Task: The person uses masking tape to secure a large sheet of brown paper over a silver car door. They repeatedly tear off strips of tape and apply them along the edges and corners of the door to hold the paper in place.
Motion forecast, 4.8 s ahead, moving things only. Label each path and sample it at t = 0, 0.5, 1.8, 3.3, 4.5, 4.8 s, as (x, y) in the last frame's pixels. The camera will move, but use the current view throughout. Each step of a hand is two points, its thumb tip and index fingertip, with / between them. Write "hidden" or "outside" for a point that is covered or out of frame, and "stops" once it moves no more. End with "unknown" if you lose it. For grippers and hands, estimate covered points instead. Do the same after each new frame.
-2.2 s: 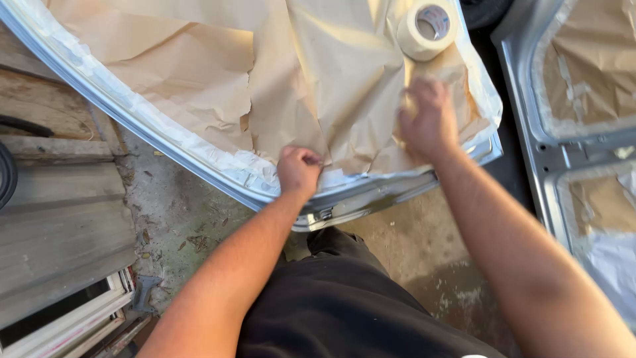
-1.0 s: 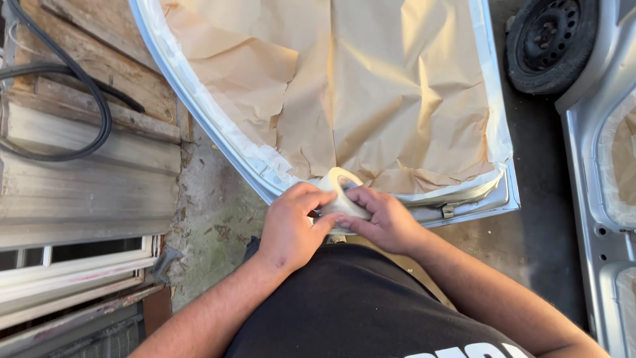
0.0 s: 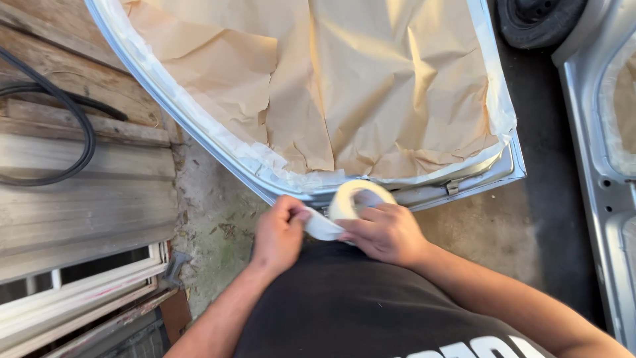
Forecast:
roll of masking tape: (360, 203) (400, 250) (400, 300) (462, 173) (414, 175) (416, 177)
short strip of masking tape: (320, 225) (326, 165) hidden (322, 163) stops
left hand: (303, 217)/(303, 214) (326, 170)/(308, 172) (310, 213)/(339, 171) (437, 162)/(428, 166) (369, 170)/(377, 144) (380, 182)/(353, 124)
right hand: (346, 237)/(342, 223) (409, 260)/(405, 251) (408, 307)/(410, 297) (455, 226)/(459, 157) (431, 202)/(432, 143) (449, 210)/(451, 143)

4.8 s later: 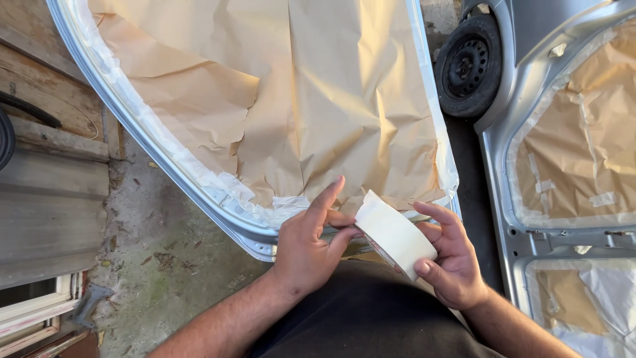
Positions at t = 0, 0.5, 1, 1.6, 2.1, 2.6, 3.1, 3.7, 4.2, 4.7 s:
roll of masking tape: (395, 236) (336, 257) (327, 239) (319, 233) (296, 248) (285, 270) (374, 249) (469, 227) (406, 69) (400, 71)
long strip of masking tape: hidden hidden hidden hidden hidden hidden (346, 242) (336, 226) (193, 281) outside
left hand: (357, 235)/(339, 180) (330, 262)/(356, 204) (337, 256)/(332, 191) (331, 246)/(340, 209) (322, 253)/(325, 199) (326, 258)/(326, 246) (322, 242)/(321, 241) (303, 209)/(301, 217) (195, 328)/(170, 309) outside
right hand: (419, 266)/(419, 205) (406, 301)/(405, 239) (400, 299)/(407, 238) (398, 292)/(408, 238) (392, 299)/(398, 245) (381, 307)/(385, 253) (370, 259)/(384, 209) (384, 246)/(380, 243) (380, 104)/(364, 80) (378, 105)/(367, 87)

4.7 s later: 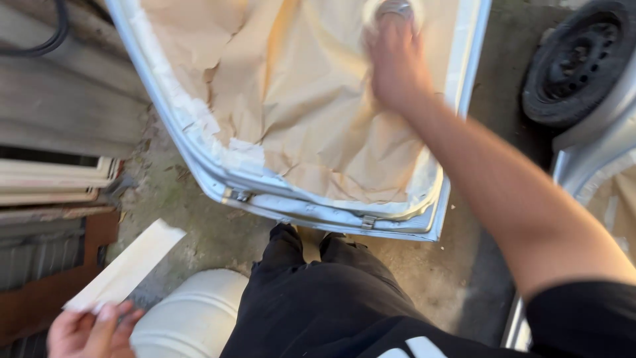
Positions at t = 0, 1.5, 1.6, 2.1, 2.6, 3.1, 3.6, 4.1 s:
roll of masking tape: (393, 14) (273, 38) stops
long strip of masking tape: (126, 266) (149, 168) (157, 168) (175, 174) (173, 172) (179, 174) (181, 174) (177, 181)
left hand: (106, 312)/(95, 302) (120, 178)/(113, 177) (128, 177)/(120, 176) (147, 182)/(140, 181) (145, 180)/(139, 179) (151, 180)/(147, 180) (152, 181)/(148, 180) (149, 187)/(145, 188)
right hand: (378, 62)/(370, 34) (314, 188)/(321, 189) (318, 184)/(325, 185) (292, 192)/(293, 187) (290, 175)/(300, 175) (290, 180)/(293, 177) (280, 169)/(291, 173) (282, 178)/(287, 177)

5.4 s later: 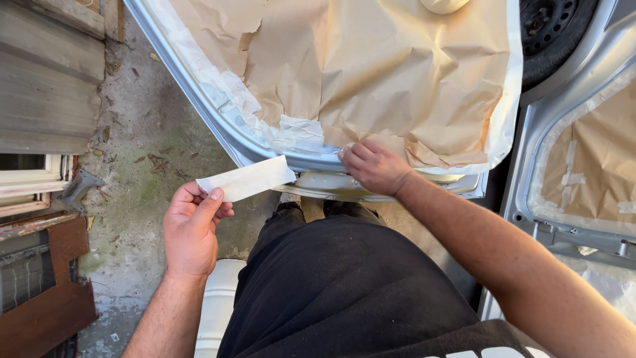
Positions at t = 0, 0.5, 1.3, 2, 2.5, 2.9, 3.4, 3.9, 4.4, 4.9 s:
long strip of masking tape: (246, 179) (266, 176) (339, 139) (335, 130) (330, 128) (322, 132) (320, 137) (292, 140) (284, 147) (288, 147)
left hand: (218, 190)/(211, 192) (240, 184)/(234, 179) (319, 140)/(312, 139) (314, 135)/(305, 133) (308, 134)/(298, 133) (301, 136)/(292, 135) (294, 131)/(285, 134) (265, 139)/(260, 139) (254, 144)/(250, 146) (259, 143)/(255, 144)
right hand: (344, 160)/(346, 157) (361, 156)/(354, 149) (369, 153)/(376, 158) (381, 150)/(379, 144) (373, 147)/(372, 133) (375, 161)/(372, 134) (389, 162)/(382, 156) (405, 163)/(402, 161) (401, 155)/(410, 152) (398, 147)/(408, 145)

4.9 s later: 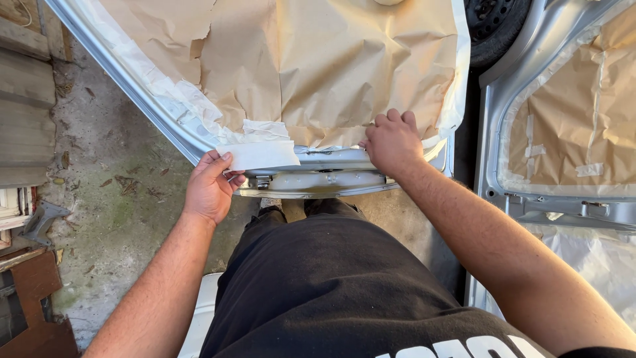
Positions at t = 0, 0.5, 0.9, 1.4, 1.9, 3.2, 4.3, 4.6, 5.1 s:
long strip of masking tape: (258, 155) (260, 160) (256, 163) (257, 161) (257, 163) (315, 149) stops
left hand: (228, 154)/(224, 156) (229, 158)/(226, 161) (226, 162)/(221, 166) (226, 160)/(222, 163) (228, 163)/(225, 165) (293, 154)/(284, 154) (296, 158)/(287, 154) (294, 159)/(287, 155) (305, 170)/(311, 154)
right hand: (367, 143)/(377, 139) (345, 141)/(351, 143) (347, 144)/(340, 142) (355, 152)/(354, 148) (345, 156)/(342, 157) (338, 154)/(351, 156) (335, 157)/(346, 156) (335, 158)/(344, 154) (335, 158)/(346, 150)

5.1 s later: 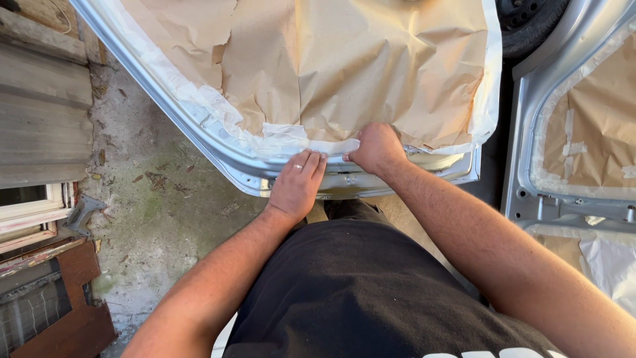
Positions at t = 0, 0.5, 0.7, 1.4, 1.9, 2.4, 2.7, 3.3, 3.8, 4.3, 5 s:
roll of masking tape: outside outside outside outside outside outside outside outside (379, 101) (361, 204) hidden
left hand: (320, 171)/(326, 154) (324, 174)/(339, 154) (326, 177)/(339, 156) (327, 186)/(342, 163) (326, 195)/(326, 148) (309, 194)/(302, 146) (315, 195)/(303, 161) (288, 196)/(274, 179) (358, 158)/(321, 105) (338, 193)/(334, 185) (307, 147)/(301, 150)
right hand: (351, 159)/(363, 151) (354, 160)/(375, 147) (364, 159)/(379, 145) (350, 201)/(342, 162) (333, 199)/(329, 147) (360, 196)/(363, 151) (376, 164)/(379, 140) (424, 9)/outside (403, 140)/(401, 115) (375, 224)/(362, 201) (357, 155)/(366, 137)

